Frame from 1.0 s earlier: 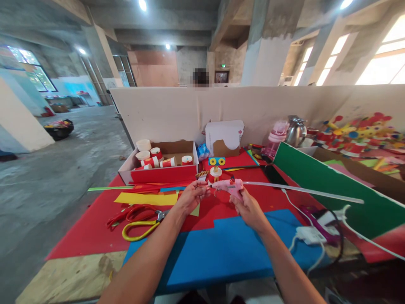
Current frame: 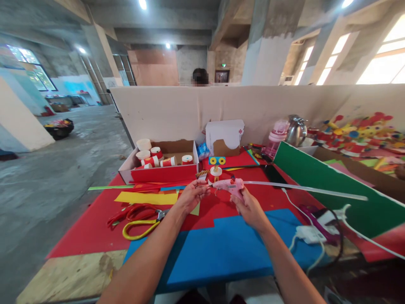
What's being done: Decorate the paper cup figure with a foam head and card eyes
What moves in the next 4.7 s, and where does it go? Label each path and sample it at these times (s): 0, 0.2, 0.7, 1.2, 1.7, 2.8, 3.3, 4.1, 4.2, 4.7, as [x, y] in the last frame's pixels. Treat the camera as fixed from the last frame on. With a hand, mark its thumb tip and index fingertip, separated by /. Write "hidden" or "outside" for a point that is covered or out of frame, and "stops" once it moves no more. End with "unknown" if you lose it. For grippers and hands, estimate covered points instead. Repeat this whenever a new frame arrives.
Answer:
pink hot glue gun: [234, 186] [233, 186] [237, 186] [247, 184] [246, 193] [252, 194] stops
small orange foam piece: [209, 183] [209, 183] [207, 185] [206, 185] [204, 183] [216, 148] [217, 153] stops
left hand: [208, 187]/[205, 183] [208, 187]/[205, 183] [208, 188]/[205, 182] [208, 186]/[205, 182] [205, 184]/[202, 179] [215, 152]/[218, 151] [214, 155]/[219, 153] stops
right hand: [232, 195]/[231, 188] [232, 195]/[231, 188] [235, 193]/[234, 193] [243, 192]/[245, 191] [248, 194]/[251, 196] [224, 160]/[226, 158] [222, 160]/[224, 155] stops

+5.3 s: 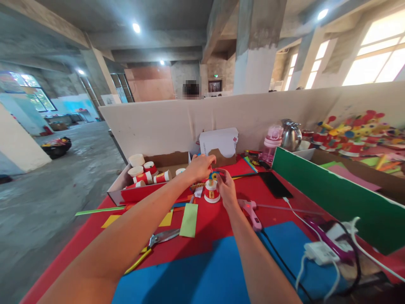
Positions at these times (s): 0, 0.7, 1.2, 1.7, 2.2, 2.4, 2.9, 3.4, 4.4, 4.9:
left hand: [208, 169]/[214, 166] [209, 169]/[214, 167] [210, 170]/[216, 166] [210, 170]/[216, 163] [199, 163]/[204, 159] [195, 167]/[198, 167] [194, 177]/[200, 176] [211, 171]/[213, 168] [208, 172]/[213, 170] [202, 167]/[208, 160]
right hand: [217, 174]/[215, 170] [217, 174]/[215, 169] [217, 174]/[216, 169] [219, 172]/[218, 168] [229, 171]/[225, 171] [227, 172]/[224, 173] [218, 174]/[217, 177] [215, 175]/[216, 177] [215, 174]/[216, 175] [221, 172]/[220, 175]

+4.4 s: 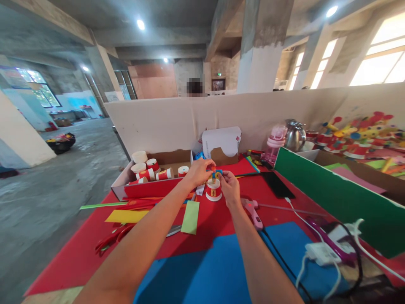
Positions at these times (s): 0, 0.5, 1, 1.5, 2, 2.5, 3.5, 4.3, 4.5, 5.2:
light green paper rectangle: [190, 217] [190, 217] [190, 217] [190, 217] [190, 217] [190, 217] [190, 217] [193, 219] [191, 220] [204, 220]
left hand: [211, 171]/[216, 169] [205, 165]/[211, 158] [200, 159]/[205, 157] [186, 181]/[188, 183] [192, 188]/[193, 192] [210, 205]/[212, 208] [215, 202]/[216, 198] [187, 217]/[191, 217] [187, 235]/[193, 220] [195, 214]/[197, 214]
right hand: [218, 173]/[219, 174] [224, 171]/[223, 174] [233, 170]/[228, 173] [239, 168]/[236, 174] [251, 176]/[231, 188] [209, 212]/[209, 228] [206, 218]/[206, 233] [203, 220]/[206, 236] [208, 213]/[209, 230] [215, 203]/[213, 214]

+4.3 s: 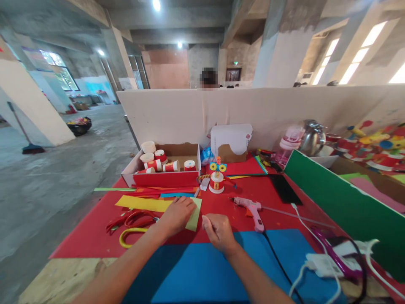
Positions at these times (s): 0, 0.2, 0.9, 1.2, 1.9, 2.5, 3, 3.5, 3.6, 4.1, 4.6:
light green paper rectangle: [194, 215] [192, 216] [204, 217] [209, 218] [197, 218] [198, 228] [196, 224] stops
small brown and white cardboard piece: [204, 184] [204, 184] [204, 184] [204, 184] [204, 184] [203, 187] [202, 191] [205, 203] [206, 205] stops
slim pale craft pen: [197, 193] [197, 193] [197, 193] [196, 194] [169, 205] stops
left hand: [188, 211]/[193, 211] [188, 227]/[195, 214] [197, 210]/[198, 209] [192, 205]/[193, 199] [194, 195]/[197, 194] [202, 188]/[204, 190] [192, 184]/[195, 186] [200, 192]/[201, 193] [208, 199]/[205, 201] [210, 204]/[204, 204] [210, 207]/[207, 205]
right hand: [204, 217]/[205, 232] [209, 211]/[209, 227] [218, 202]/[214, 211] [219, 200]/[215, 211] [197, 226]/[192, 222] [202, 221]/[201, 225] [210, 208]/[208, 214] [206, 207]/[209, 212] [207, 206]/[212, 211] [205, 210]/[205, 213] [205, 208]/[204, 211]

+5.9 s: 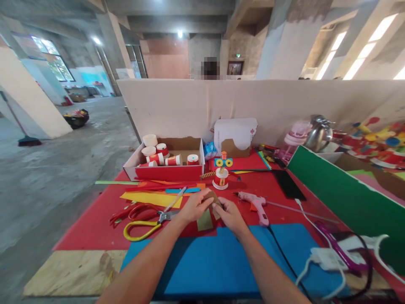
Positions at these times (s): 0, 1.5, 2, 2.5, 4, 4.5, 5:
right hand: [211, 204]/[211, 207] [213, 201]/[215, 208] [214, 202]/[215, 209] [214, 201]/[212, 206] stops

